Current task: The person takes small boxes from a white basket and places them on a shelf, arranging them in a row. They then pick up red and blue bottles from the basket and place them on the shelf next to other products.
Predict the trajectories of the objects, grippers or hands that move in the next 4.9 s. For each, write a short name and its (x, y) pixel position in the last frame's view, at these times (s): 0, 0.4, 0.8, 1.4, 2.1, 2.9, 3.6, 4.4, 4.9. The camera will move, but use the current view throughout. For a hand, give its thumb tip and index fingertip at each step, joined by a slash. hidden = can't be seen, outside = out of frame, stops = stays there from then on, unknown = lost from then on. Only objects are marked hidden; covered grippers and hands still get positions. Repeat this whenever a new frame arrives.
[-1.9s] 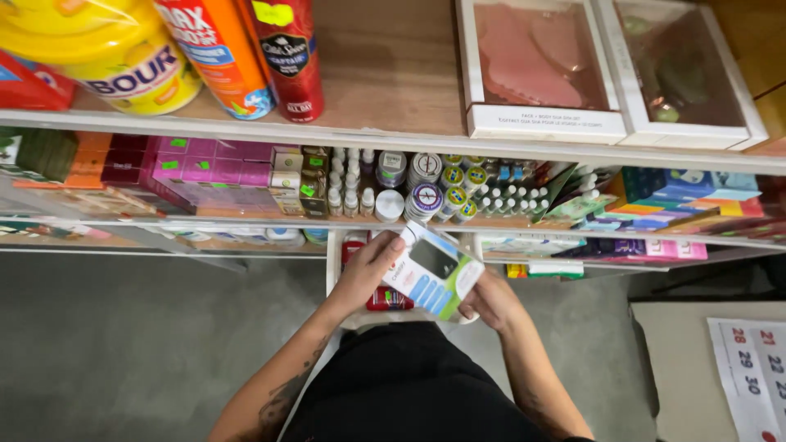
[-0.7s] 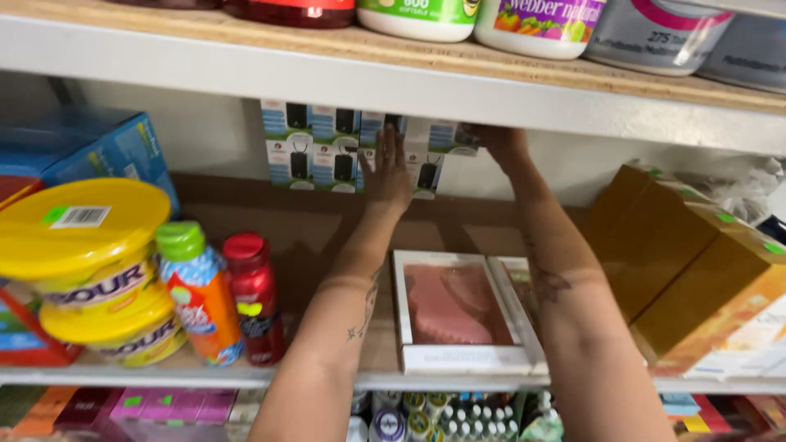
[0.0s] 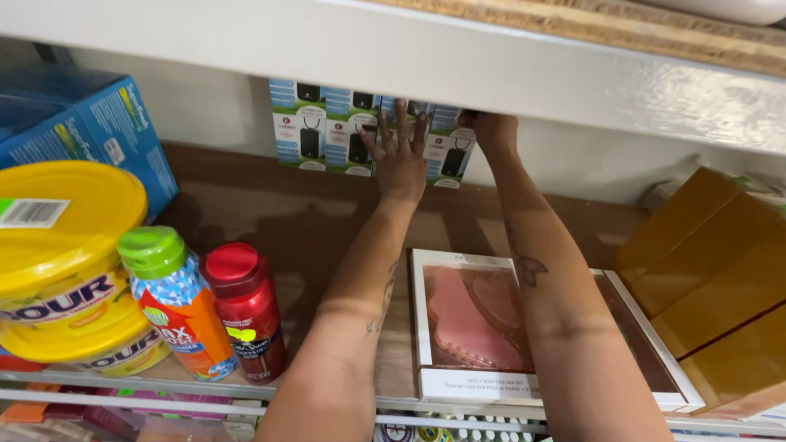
small Cherry air purifier box: (450, 119) (467, 122) stops
small Cherry air purifier box: hidden hidden hidden outside outside outside (519, 171) (496, 166) (496, 173)
left hand: (429, 162)/(423, 113) (442, 168)/(431, 117) (467, 439)/(509, 416) outside outside outside/(490, 339) (492, 204)/(489, 161) (475, 193)/(489, 165) (471, 187)/(486, 163)
right hand: (460, 118)/(467, 105) (473, 121)/(487, 91) (553, 421)/(538, 389) outside outside outside/(659, 377) (527, 171)/(533, 137) (506, 158)/(512, 139) (504, 162)/(524, 142)

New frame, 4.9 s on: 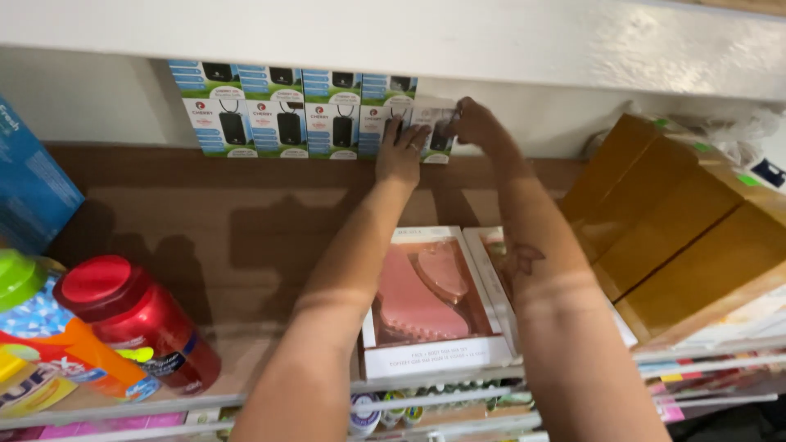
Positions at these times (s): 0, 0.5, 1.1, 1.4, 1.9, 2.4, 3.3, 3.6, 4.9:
small Cherry air purifier box: hidden hidden hidden outside outside (506, 415) hidden hidden hidden
left hand: (415, 153)/(427, 127) (429, 277)/(433, 265) outside outside outside outside/(475, 368) (411, 171)/(418, 146) (426, 174)/(435, 146) (364, 361)/(396, 329)

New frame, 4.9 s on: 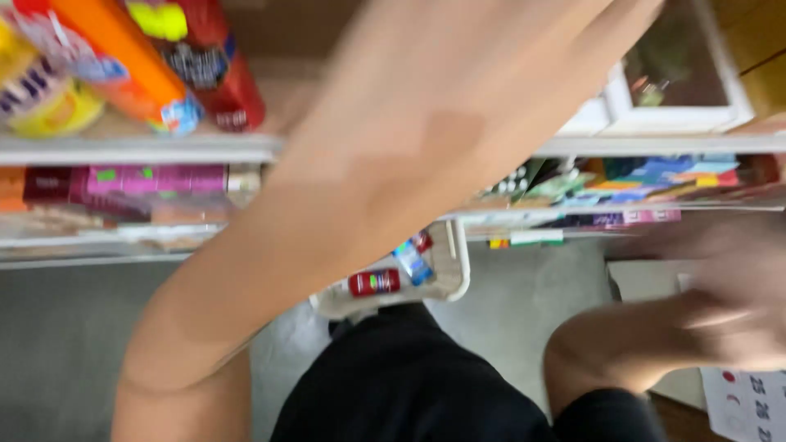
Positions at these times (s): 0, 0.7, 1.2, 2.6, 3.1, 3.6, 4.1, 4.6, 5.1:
blue Gillette deodorant stick: (413, 263) (413, 263) (413, 263) (400, 264) (384, 271) (418, 73) (262, 55) (255, 49) (283, 52)
left hand: (463, 103)/(509, 67) (323, 303)/(318, 293) (330, 339)/(326, 338) (324, 319)/(314, 322) (321, 295)/(314, 290) (167, 172)/(130, 162) (146, 162)/(128, 155) (159, 157)/(150, 149) (156, 214)/(146, 211)
right hand: (672, 180)/(662, 156) (426, 251)/(422, 237) (417, 283)/(415, 276) (404, 277)/(420, 252) (391, 286)/(390, 262) (361, 144)/(430, 52) (279, 114)/(292, 41) (279, 126)/(289, 56) (359, 178)/(370, 139)

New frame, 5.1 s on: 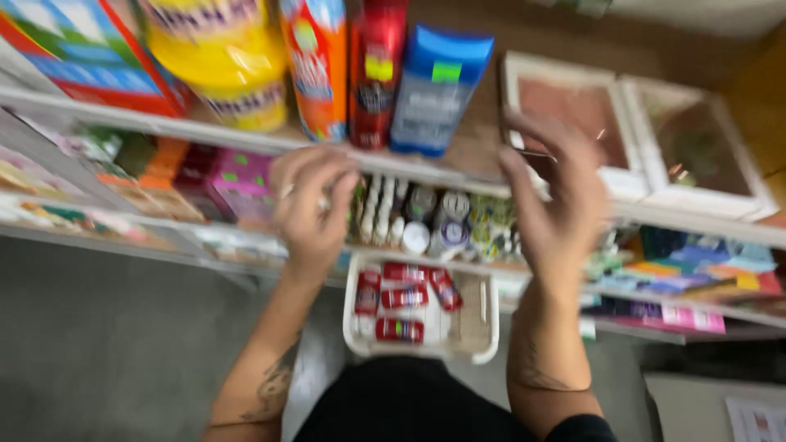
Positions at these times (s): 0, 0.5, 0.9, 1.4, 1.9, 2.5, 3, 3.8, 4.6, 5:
red Old Spice deodorant stick with green price tag: (399, 330) (408, 334) (399, 334) (408, 307) (549, 196) (507, 104) (489, 110) stops
left hand: (356, 177)/(347, 176) (381, 360)/(382, 355) (375, 362)/(373, 358) (400, 311)/(393, 278) (498, 208)/(502, 159) (462, 97)/(483, 22) (474, 111)/(497, 37) (648, 220)/(637, 149) (645, 225)/(627, 161) (490, 280)/(476, 271)
right hand: (498, 162)/(513, 135) (423, 327)/(423, 314) (410, 340)/(415, 313) (418, 326)/(418, 314) (509, 223)/(540, 180) (492, 131)/(549, 52) (563, 130)/(603, 48) (721, 168)/(720, 158) (710, 163)/(707, 162) (592, 275)/(589, 264)

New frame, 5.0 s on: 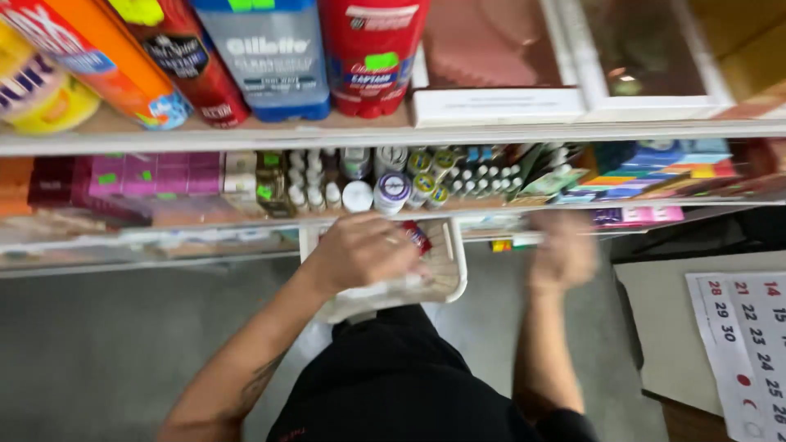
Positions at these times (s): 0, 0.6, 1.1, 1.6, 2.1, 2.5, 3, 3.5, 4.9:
red Old Spice deodorant stick: (416, 238) (392, 269) (389, 259) (461, 218) outside outside outside outside hidden
left hand: (420, 261)/(403, 254) (316, 340)/(317, 338) (346, 281)/(335, 266) (466, 262)/(475, 154) unknown
right hand: (540, 227)/(537, 214) (388, 273)/(402, 250) (394, 262)/(397, 258) (476, 248)/(474, 196) (540, 18)/outside outside outside outside (491, 28)/outside

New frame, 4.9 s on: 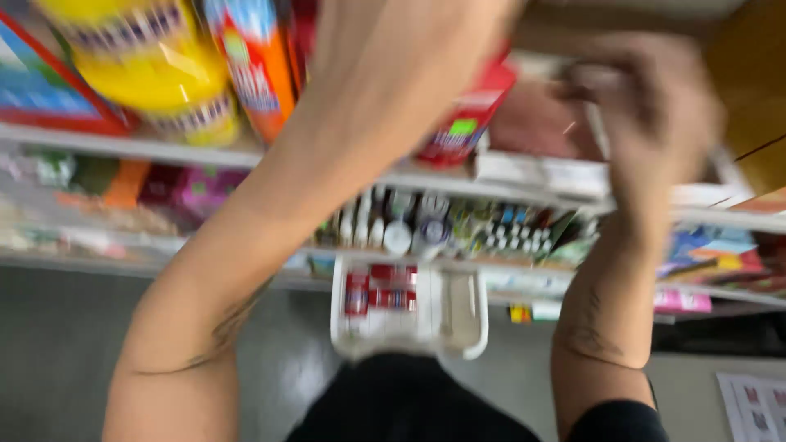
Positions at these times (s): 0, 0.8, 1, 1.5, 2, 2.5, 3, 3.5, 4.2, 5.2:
red Old Spice deodorant stick: (392, 298) (378, 311) (376, 315) (415, 304) outside outside (369, 29) (371, 33) (380, 29) hidden
right hand: (585, 102)/(584, 71) (394, 309)/(393, 296) (390, 319)/(393, 306) (428, 326)/(424, 281) (613, 19)/outside outside (401, 39)/(400, 9) (400, 40)/(410, 30) (401, 25)/(409, 16) (394, 312)/(394, 296)

